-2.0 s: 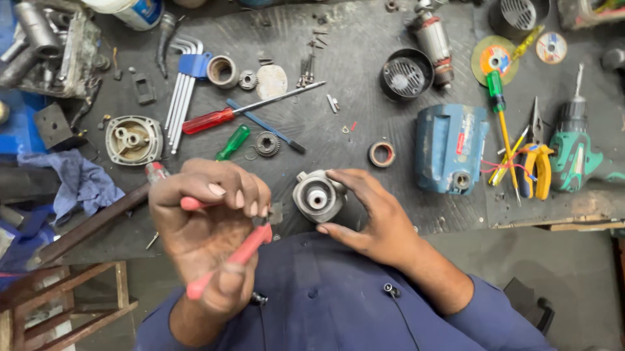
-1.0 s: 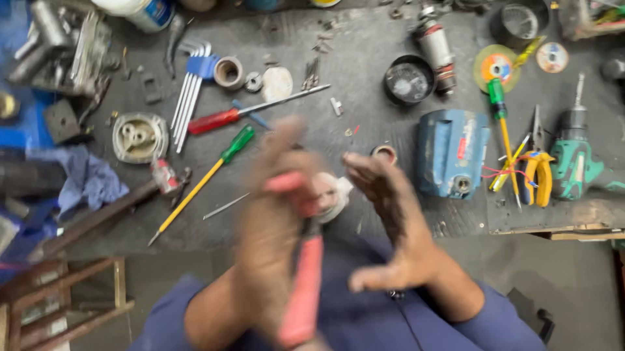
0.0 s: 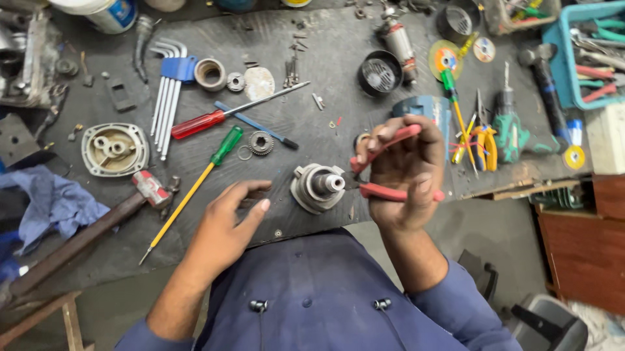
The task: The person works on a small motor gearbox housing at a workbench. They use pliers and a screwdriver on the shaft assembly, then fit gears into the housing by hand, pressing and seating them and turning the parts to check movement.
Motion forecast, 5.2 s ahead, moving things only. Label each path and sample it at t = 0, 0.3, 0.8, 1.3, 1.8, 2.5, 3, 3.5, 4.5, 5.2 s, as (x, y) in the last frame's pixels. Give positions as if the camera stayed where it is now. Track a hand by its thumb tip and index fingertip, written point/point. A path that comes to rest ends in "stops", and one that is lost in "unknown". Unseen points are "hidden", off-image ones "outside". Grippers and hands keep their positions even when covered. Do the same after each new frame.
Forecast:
red-handled circlip pliers: (381, 172) (373, 178) (368, 172) (372, 172) (367, 171) (366, 153) (368, 161) (371, 182) (379, 189) (378, 197)
left hand: (267, 204)/(267, 184) (261, 210)/(262, 189) (223, 176)/(213, 159) (228, 176)/(218, 157) (229, 177)/(219, 158) (319, 219)/(306, 160) (325, 207)/(317, 158) stops
right hand: (426, 188)/(408, 127) (452, 227)/(378, 139) (412, 192)/(377, 128) (437, 203)/(374, 126) (416, 207)/(365, 108) (422, 175)/(347, 80) (433, 190)/(354, 93) (425, 236)/(366, 125) (434, 240)/(370, 130) (416, 254)/(372, 147)

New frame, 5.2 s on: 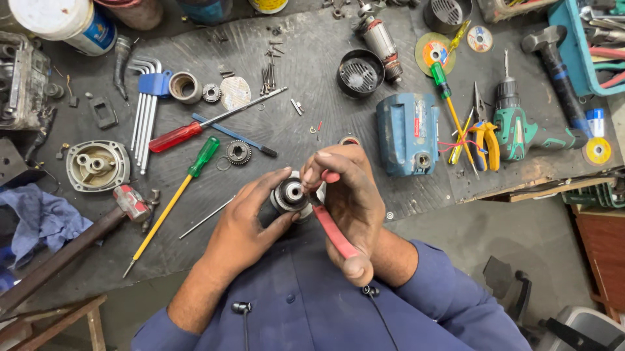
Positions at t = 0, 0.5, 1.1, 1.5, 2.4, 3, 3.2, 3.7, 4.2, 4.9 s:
red-handled circlip pliers: (325, 210) (321, 198) (314, 183) (309, 178) (319, 177) (315, 189) (316, 187) (312, 184) (312, 200) (316, 206)
metal gearbox housing with shaft: (291, 195) (291, 198) (292, 196) (290, 196) (290, 196) (289, 196) (289, 195) (289, 195) (281, 196) (274, 197)
right hand: (362, 274)/(325, 155) (360, 254)/(319, 122) (340, 234)/(318, 108) (335, 222)/(312, 106) (381, 197)/(329, 91) (356, 226)/(317, 128) (353, 226)/(313, 124) (343, 227)/(311, 119) (355, 246)/(321, 137) (364, 242)/(324, 165)

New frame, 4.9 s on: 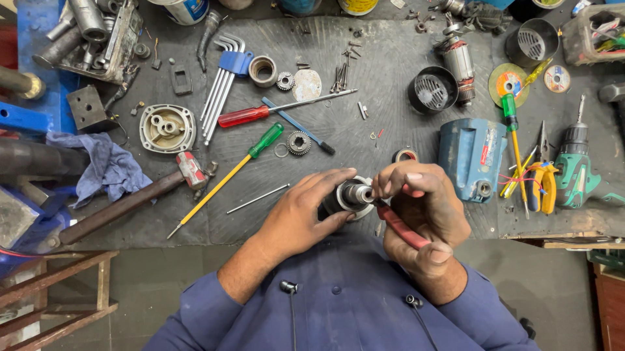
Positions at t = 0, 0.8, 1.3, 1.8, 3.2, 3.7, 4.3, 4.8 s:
red-handled circlip pliers: (396, 214) (392, 205) (396, 209) (398, 208) (394, 207) (406, 197) (421, 213) (432, 216)
green-handled screwdriver with yellow shaft: (232, 174) (232, 174) (236, 165) (309, 229) (346, 245) (321, 237) (350, 251) (345, 203)
left hand: (351, 219)/(352, 170) (342, 197)/(343, 174) (256, 160)/(241, 151) (271, 289)/(258, 283) (354, 256)/(358, 256) (353, 296)/(342, 234) (319, 336)/(350, 245) (317, 266)/(379, 232)
right hand: (444, 260)/(408, 177) (435, 236)/(400, 170) (431, 237)/(394, 177) (429, 235)/(392, 184) (406, 222)/(385, 167) (391, 202)/(391, 148) (405, 206)/(400, 175) (416, 195)/(403, 167)

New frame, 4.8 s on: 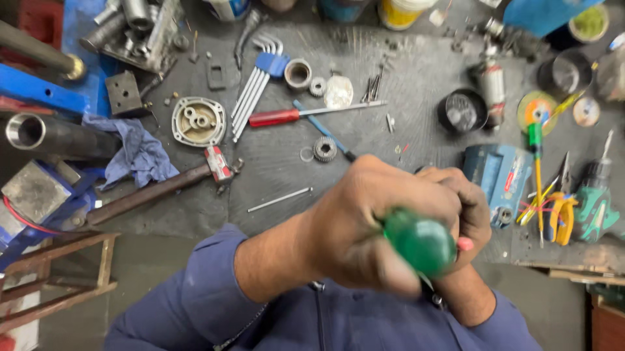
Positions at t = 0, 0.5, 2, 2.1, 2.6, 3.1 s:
red-handled circlip pliers: (463, 243) (456, 249) (438, 230) (436, 231) (427, 224) (445, 226)
green-handled screwdriver with yellow shaft: (410, 234) (418, 271) (313, 289) (320, 296) (351, 314) (333, 325)
left hand: (397, 299)/(424, 259) (415, 295)/(449, 253) (343, 323)/(333, 299) (361, 331)/(341, 304) (392, 341)/(364, 311) (363, 347)/(339, 324)
right hand: (449, 221)/(435, 190) (442, 226)/(447, 187) (420, 222)/(442, 211) (419, 225)/(438, 214) (411, 239)/(440, 188) (408, 230)/(440, 171)

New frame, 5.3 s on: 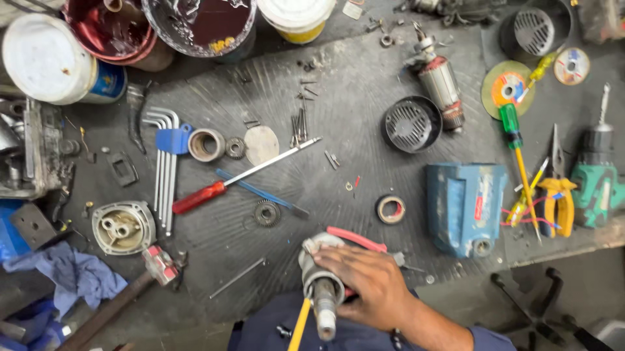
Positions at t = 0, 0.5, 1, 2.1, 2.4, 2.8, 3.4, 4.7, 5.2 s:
red-handled circlip pliers: (371, 250) (371, 250) (372, 238) (437, 328) (379, 289) (371, 297) (367, 288) (363, 311) (372, 305)
metal gearbox housing with shaft: (322, 276) (320, 266) (327, 256) stops
green-handled screwdriver with yellow shaft: hidden hidden (253, 333) outside outside outside outside outside outside
right hand: (329, 302)/(319, 257) (330, 287)/(317, 252) (383, 257)/(388, 207) outside/(452, 253) (386, 331)/(379, 236) outside/(369, 276) (357, 313)/(362, 268) outside/(366, 309) outside/(386, 301)

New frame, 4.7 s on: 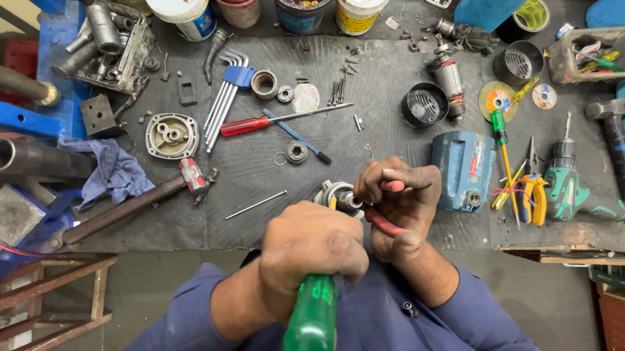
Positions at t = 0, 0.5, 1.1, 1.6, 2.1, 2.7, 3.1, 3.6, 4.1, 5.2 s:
red-handled circlip pliers: (381, 207) (391, 197) (383, 226) (395, 209) (395, 209) (395, 209) (395, 209) (395, 209) (395, 209) hidden
metal gearbox housing with shaft: (339, 199) (339, 199) (339, 199) (340, 209) (340, 209) (341, 206) (339, 204) (340, 202) (342, 202) (339, 185)
green-handled screwdriver with yellow shaft: (318, 278) (294, 261) (299, 230) (328, 186) (394, 143) (334, 184) (335, 245) (329, 296) (335, 285) hidden
left hand: (347, 316)/(347, 273) (300, 346)/(325, 247) (307, 252)/(299, 243) (270, 181)/(249, 213) (377, 130)/(336, 172) (285, 194)/(264, 212) (303, 303)/(311, 300) (320, 342)/(326, 343) (336, 336)/(334, 332) (442, 269)/(444, 231)
right hand: (413, 246)/(394, 173) (382, 206)/(418, 139) (360, 231)/(398, 164) (338, 232)/(352, 186) (338, 233)/(350, 189) (338, 230)/(349, 186) (336, 230)/(349, 185) (336, 231)/(349, 185) (337, 231)/(345, 186) outside/(528, 250)

